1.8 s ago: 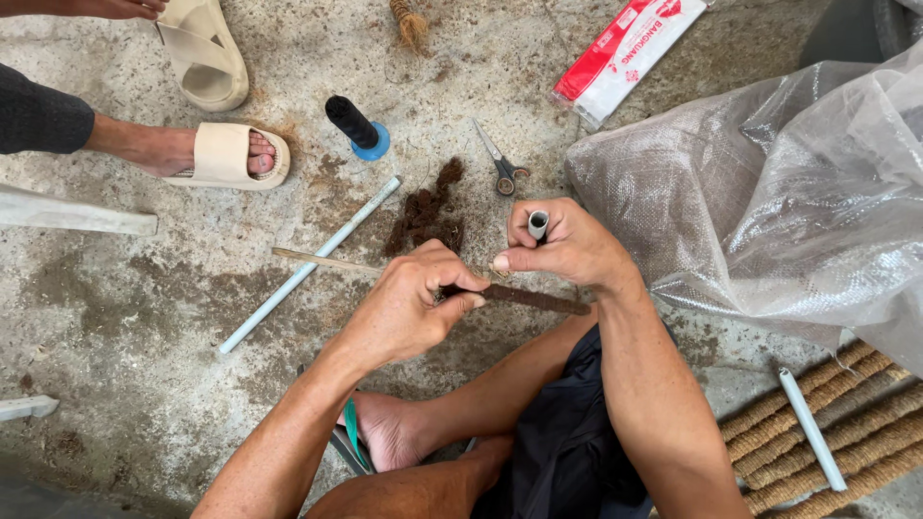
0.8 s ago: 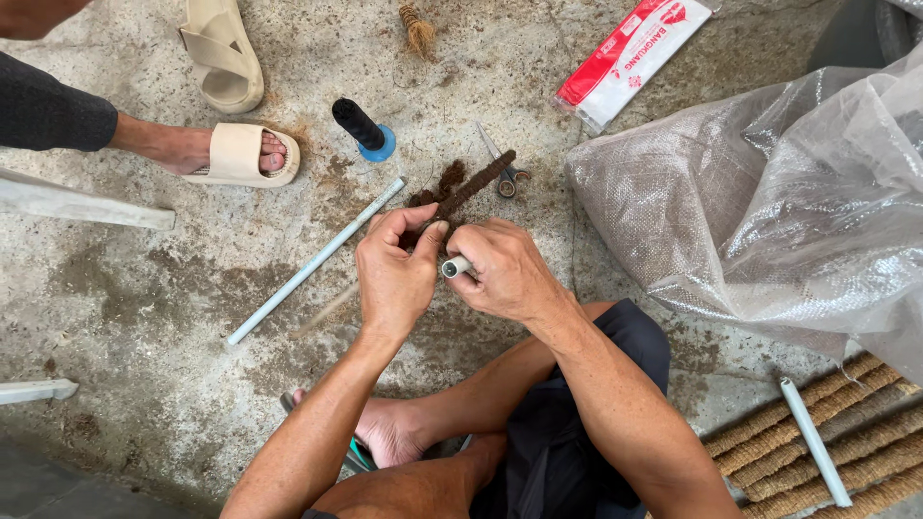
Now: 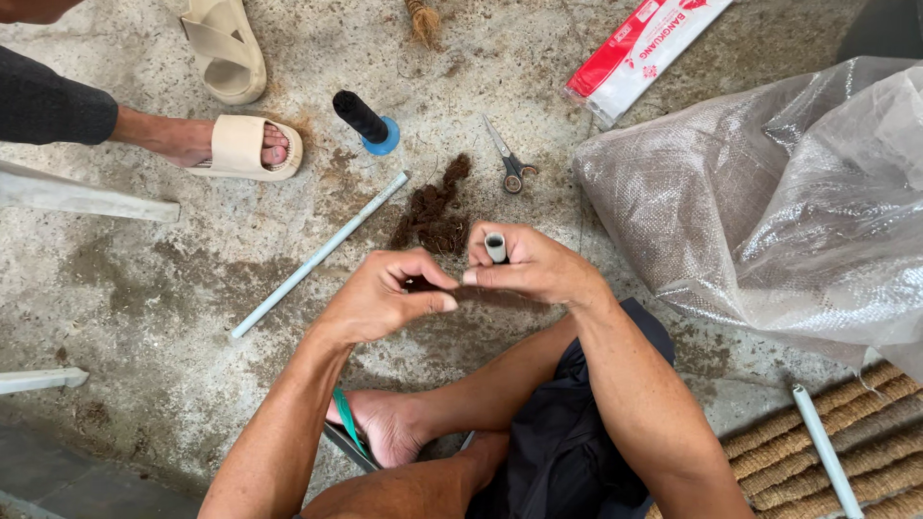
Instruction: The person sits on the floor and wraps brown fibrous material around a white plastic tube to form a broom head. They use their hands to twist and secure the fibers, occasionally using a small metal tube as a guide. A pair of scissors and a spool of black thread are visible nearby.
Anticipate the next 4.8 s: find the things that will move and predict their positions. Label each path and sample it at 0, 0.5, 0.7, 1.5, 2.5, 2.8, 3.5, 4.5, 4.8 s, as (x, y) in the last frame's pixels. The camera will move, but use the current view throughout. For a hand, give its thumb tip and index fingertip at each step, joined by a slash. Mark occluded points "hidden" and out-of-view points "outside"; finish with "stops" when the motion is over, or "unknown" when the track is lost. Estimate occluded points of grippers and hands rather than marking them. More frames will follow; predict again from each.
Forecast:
stick wrapped in brown fiber: (421, 285) (441, 236) (438, 245) (488, 237) (552, 196) (549, 197) (525, 206) (504, 214) (509, 216)
short grey tube with black thread: (496, 249) (491, 219) (496, 221) (534, 204) (594, 183) (585, 187) (559, 189) (539, 193) (540, 192)
tuft of brown fiber: (454, 173) (454, 173) (454, 173) (454, 173) (475, 174) (472, 168) (456, 175) (484, 195) (479, 199)
left hand: (451, 306)/(454, 293) (449, 239)/(444, 231) (450, 244)/(440, 231) (474, 276)/(465, 237) (474, 195)/(467, 172) (473, 185)/(471, 177) (452, 184)/(445, 186) (481, 208)/(487, 198) (478, 218)/(475, 181)
right hand: (467, 279)/(482, 269) (467, 233)/(456, 217) (471, 228)/(459, 220) (509, 222)/(497, 216) (557, 192)/(560, 182) (550, 198)/(554, 188) (525, 201)/(529, 195) (509, 204)/(510, 206) (510, 204)/(524, 213)

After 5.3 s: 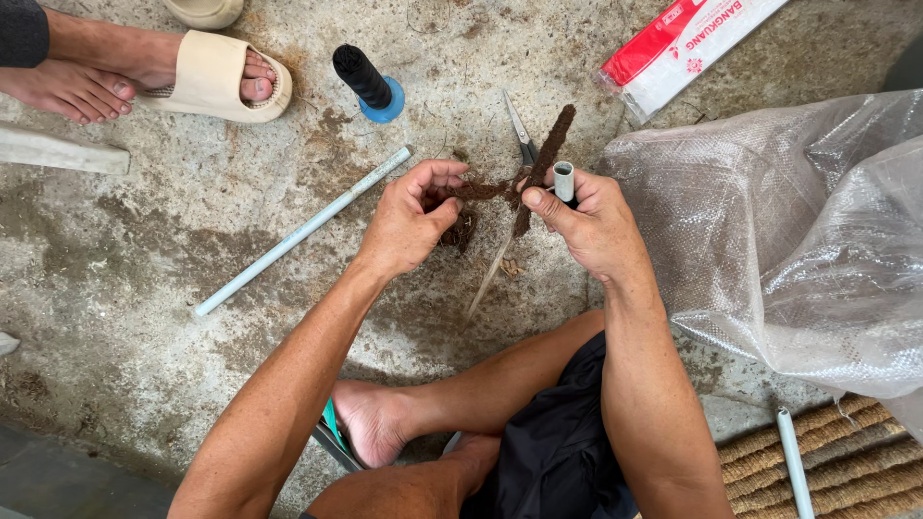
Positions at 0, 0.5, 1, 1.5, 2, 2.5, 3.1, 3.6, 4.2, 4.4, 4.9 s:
stick wrapped in brown fiber: (522, 212) (534, 205) (524, 208) (476, 235) (478, 231) (512, 227) (506, 226) (503, 224) (470, 251) (474, 251) (481, 244)
short grey tube with black thread: (564, 183) (588, 175) (570, 182) (513, 206) (515, 205) (564, 194) (554, 197) (546, 195) (502, 218) (505, 216) (510, 211)
tuft of brown fiber: (476, 190) (420, 192) (408, 185) (463, 199) (462, 200) (411, 219) (479, 216) (424, 195) (412, 169) (367, 166) (378, 169)
left hand: (458, 205)/(464, 172) (411, 205)/(417, 178) (408, 202)/(407, 189) (468, 219)/(474, 213) (451, 201)/(461, 197) (394, 233)/(399, 219) (462, 227)/(464, 219) (412, 203)/(411, 199) (413, 191)/(406, 190) (376, 181)/(365, 177) (391, 190)/(381, 177)
right hand: (528, 194)/(535, 200) (550, 181)/(557, 191) (534, 193)/(526, 187) (479, 224)/(473, 206) (476, 220)/(483, 216) (528, 210)/(516, 204) (522, 213)/(509, 202) (512, 211)/(502, 201) (467, 237)/(481, 235) (472, 237)/(486, 238) (478, 232)/(473, 193)

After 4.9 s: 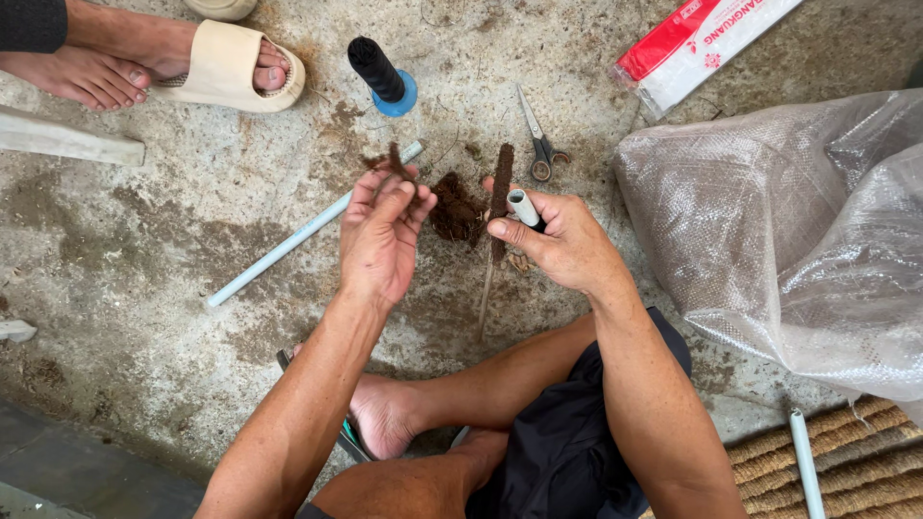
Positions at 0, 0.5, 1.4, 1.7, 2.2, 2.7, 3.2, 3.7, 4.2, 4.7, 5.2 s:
stick wrapped in brown fiber: (493, 242) (488, 242) (483, 242) (495, 232) (511, 217) (515, 210) (505, 219) (496, 225) (516, 216) (514, 214) (503, 218)
short grey tube with black thread: (524, 209) (517, 211) (522, 208) (539, 203) (559, 189) (565, 184) (552, 193) (541, 195) (569, 184) (563, 189) (555, 191)
tuft of brown fiber: (392, 166) (441, 193) (445, 213) (434, 207) (450, 190) (455, 214) (432, 224) (460, 229) (437, 219) (468, 218) (490, 222)
left hand: (405, 187)/(394, 173) (455, 205)/(443, 168) (463, 220)/(442, 176) (444, 228)/(419, 189) (464, 214)/(464, 201) (448, 226)/(451, 211) (456, 220)/(447, 213) (482, 241)/(464, 196) (464, 220)/(459, 205) (478, 240)/(451, 179) (486, 244)/(487, 213)
right hand: (491, 230)/(486, 190) (485, 231)/(492, 225) (486, 228)/(479, 222) (503, 221)/(494, 217) (526, 202)/(518, 199) (532, 196)/(538, 210) (514, 207)/(511, 204) (504, 211)/(505, 208) (535, 199)/(533, 204) (527, 202)/(521, 200) (521, 206)/(513, 200)

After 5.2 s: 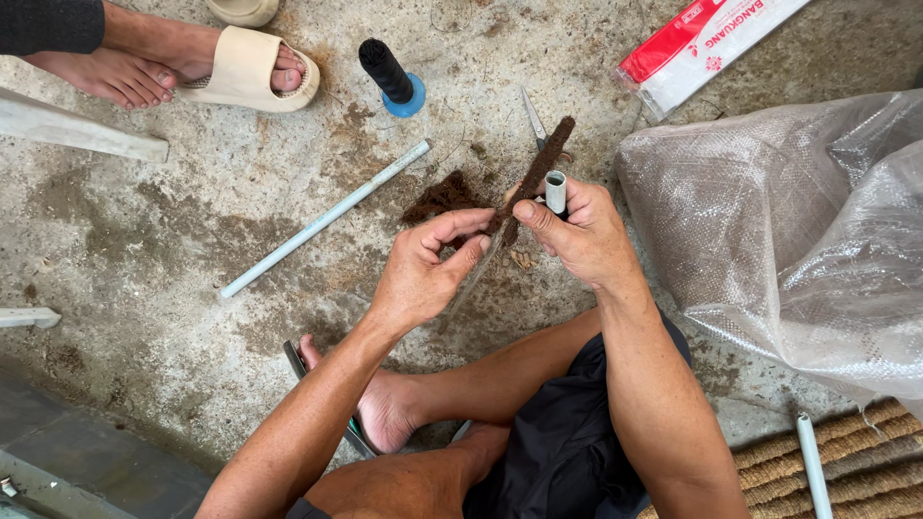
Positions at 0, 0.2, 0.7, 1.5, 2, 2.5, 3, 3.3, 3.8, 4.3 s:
stick wrapped in brown fiber: (505, 219) (507, 216) (504, 216) (493, 217) (496, 214) (496, 212) (485, 209) (480, 198) (480, 211) (513, 228)
short grey tube with black thread: (555, 193) (560, 190) (559, 191) (550, 194) (555, 189) (554, 188) (544, 187) (549, 181) (556, 195) (615, 213)
left hand: (487, 244)/(489, 215) (490, 244)/(494, 213) (489, 239)/(497, 208) (503, 232)/(493, 202) (493, 225)/(495, 207) (499, 225)/(498, 205) (496, 215)/(494, 195) (488, 205)/(486, 190) (503, 215)/(499, 190) (540, 236)/(527, 220)
right hand: (522, 207)/(515, 202) (527, 204)/(518, 198) (526, 202)/(521, 201) (516, 199)/(522, 203) (518, 195)/(518, 195) (519, 194)/(523, 195) (522, 189)/(514, 189) (524, 183)/(515, 183) (513, 201)/(520, 189) (566, 212)/(551, 200)

